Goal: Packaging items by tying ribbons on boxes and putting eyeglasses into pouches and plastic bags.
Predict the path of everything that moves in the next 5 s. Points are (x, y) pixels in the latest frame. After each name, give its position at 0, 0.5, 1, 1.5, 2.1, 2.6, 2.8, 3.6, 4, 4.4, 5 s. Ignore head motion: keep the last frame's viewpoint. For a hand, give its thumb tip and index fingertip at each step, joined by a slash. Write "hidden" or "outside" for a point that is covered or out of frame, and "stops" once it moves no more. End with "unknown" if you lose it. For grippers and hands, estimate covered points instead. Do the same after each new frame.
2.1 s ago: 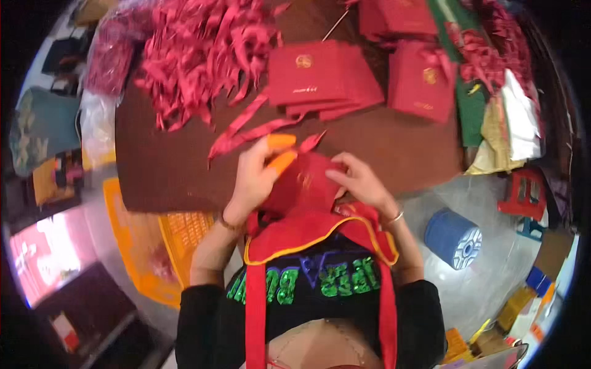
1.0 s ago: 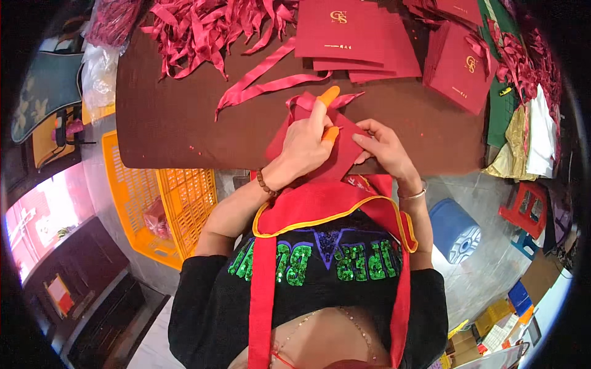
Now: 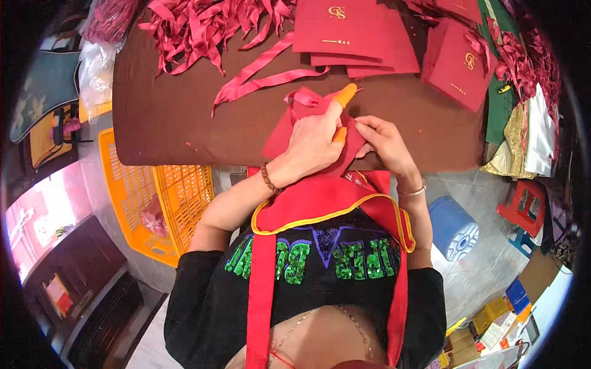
red paper gift bag: (319, 146) (311, 138) (306, 134) (332, 145) (330, 160) (318, 158) (317, 157) (306, 157) (306, 149) (300, 150) (345, 127)
red satin ribbon: (301, 100) (303, 103) (291, 109) (297, 106) (337, 157) (310, 169) (311, 168) (302, 164) (301, 140) (315, 104) (367, 102)
left hand: (339, 131)/(342, 90) (345, 132)/(355, 114) (335, 129)/(339, 118) (341, 138)/(350, 108) (342, 137)/(335, 127) (329, 133)/(325, 132) (331, 130)/(330, 130) (327, 128)/(325, 125) (328, 99)/(327, 105) (314, 67)/(316, 76) (273, 58)/(283, 44)
right hand: (358, 125)/(350, 124) (358, 133)/(354, 125) (348, 132)/(347, 125) (358, 131)/(358, 126) (359, 140)/(357, 132) (352, 144)/(352, 136) (351, 146)/(351, 137) (331, 143)/(333, 134) (327, 150)/(330, 141) (318, 152)/(324, 131) (371, 126)/(386, 108)

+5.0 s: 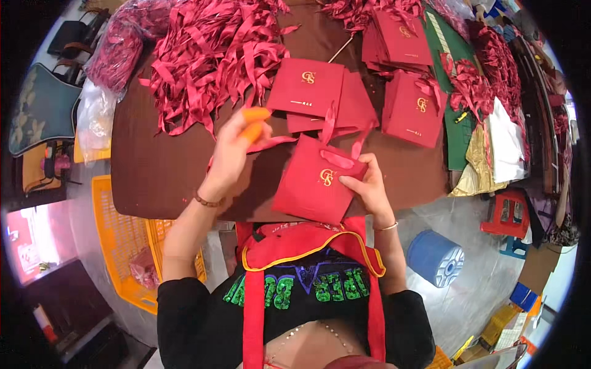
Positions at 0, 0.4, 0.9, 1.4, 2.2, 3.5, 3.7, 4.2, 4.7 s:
red paper gift bag: (319, 183) (329, 181) (304, 189) (299, 190) (301, 197) (308, 200) stops
red satin ribbon: (336, 160) (322, 125) (329, 139) (320, 131) (300, 137) (297, 145) (298, 145) (298, 145) (296, 141)
red satin ribbon: (268, 143) (268, 143) (259, 146) (217, 153) (197, 177) (217, 190) (217, 189) (218, 189) (222, 188)
red satin ribbon: (242, 133) (242, 133) (253, 126) (215, 141) (205, 148) stops
left hand: (258, 128)/(266, 115) (310, 160)/(306, 141) (247, 153)/(242, 143) (181, 172)/(180, 161) (259, 162)/(257, 157) (288, 179)/(289, 173) (290, 182)/(288, 168) (294, 180)/(288, 160) (298, 177)/(296, 156)
right hand: (341, 180)/(353, 162) (339, 161)/(346, 147) (327, 167)/(328, 162) (312, 161)/(311, 154) (305, 166)/(302, 158) (310, 171)/(304, 167) (310, 171)/(304, 167) (310, 173)/(304, 168) (307, 176)/(301, 169)

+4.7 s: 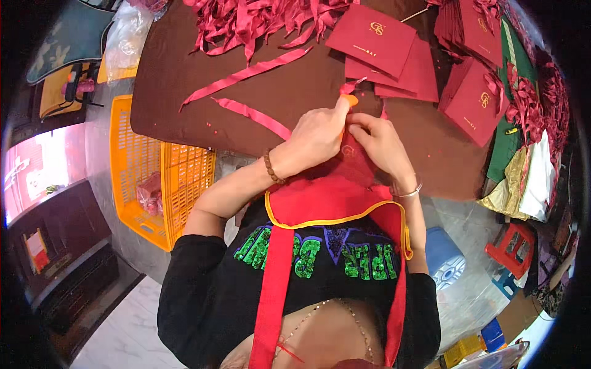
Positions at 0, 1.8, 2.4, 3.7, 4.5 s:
red paper gift bag: (347, 157) (341, 154) (338, 154) (334, 153) (344, 163)
red satin ribbon: (349, 89) (362, 98) (358, 108) (348, 108) (372, 105)
red satin ribbon: (257, 116) (329, 104) (277, 129) (288, 98) (376, 124)
left hand: (342, 127)/(347, 104) (321, 97)/(332, 56) (226, 130)/(232, 105) (244, 60)/(247, 36) (349, 129)/(357, 121)
right hand: (352, 129)/(347, 120) (359, 131)/(360, 118) (373, 148)/(377, 130) (356, 144)/(366, 135) (364, 148)/(369, 139)

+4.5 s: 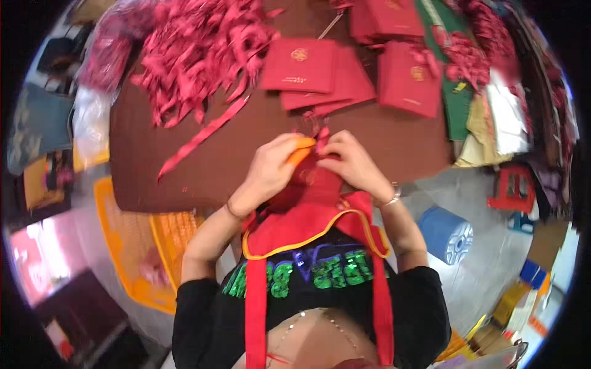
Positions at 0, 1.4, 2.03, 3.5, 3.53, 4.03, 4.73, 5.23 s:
red paper gift bag: (309, 184) (318, 186) (321, 185) (303, 185) (302, 186) (298, 185) (293, 187) (304, 164)
red satin ribbon: (314, 125) (298, 132) (296, 132) hidden hidden (308, 140) (315, 149) (324, 111)
red satin ribbon: (321, 140) (266, 169) (265, 168) (292, 187) (292, 188) (297, 188) (291, 182) (324, 141)
left hand: (300, 154)/(304, 144) (320, 168)/(313, 153) (317, 167)/(318, 136) (322, 156)/(334, 123) (321, 154)/(331, 122) (291, 111)/(286, 101) (322, 134)/(321, 135) (268, 85)/(273, 71)
right hand: (321, 165)/(323, 155) (338, 154)/(332, 158) (335, 159)/(330, 159) (325, 168)/(333, 161) (325, 167)/(333, 161) (324, 176)/(330, 169) (321, 184)/(320, 162) (332, 169)/(342, 131)

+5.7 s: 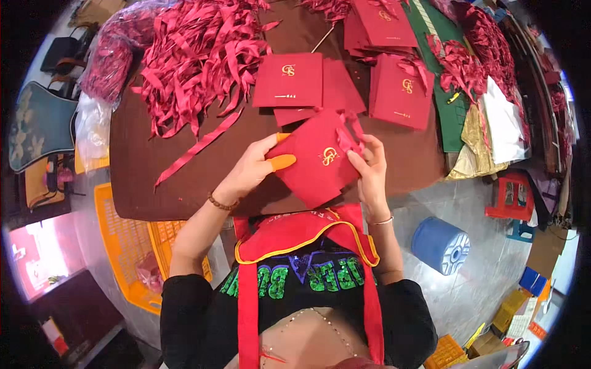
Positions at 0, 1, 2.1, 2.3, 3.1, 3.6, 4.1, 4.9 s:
red paper gift bag: (317, 160) (357, 161) (396, 160) stops
red satin ribbon: (352, 122) (341, 101) (373, 125) stops
red satin ribbon: (345, 138) (363, 135) (399, 135) stops
red satin ribbon: hidden hidden hidden hidden hidden hidden (221, 104) (187, 127)
red paper gift bag: (288, 81) (288, 81) (288, 81) (288, 81) (288, 81) (288, 81) (288, 81) (287, 96)
left hand: (292, 160)/(297, 139) (366, 216)/(368, 185) unknown
right hand: (350, 154)/(360, 136) (384, 180)/(384, 158) unknown

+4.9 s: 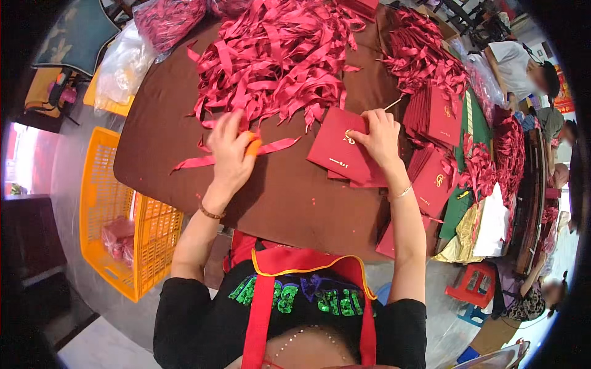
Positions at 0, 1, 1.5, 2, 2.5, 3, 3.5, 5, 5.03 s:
red satin ribbon: (242, 127) (242, 161) (243, 170) (248, 176) (254, 176) (260, 173) (273, 173) (293, 224) (293, 224)
red paper gift bag: (346, 146) (318, 229) (319, 230) (320, 232) (321, 234) (322, 234) (323, 238) (312, 241) (311, 242)
left hand: (257, 141)/(254, 135) (294, 190)/(294, 186) (310, 211)/(310, 205) (313, 212)/(315, 204) (316, 212)/(320, 198) (318, 212)/(320, 207) (321, 209)/(335, 188) (317, 209)/(347, 191) (314, 210)/(347, 195)
right hand: (354, 131)/(368, 116) (334, 209)/(333, 204) (334, 210)/(328, 206) (332, 211)/(325, 206) (329, 215)/(323, 212) (328, 217)/(324, 206) (328, 220)/(322, 207) (322, 228)/(324, 221) (321, 229)/(324, 221)

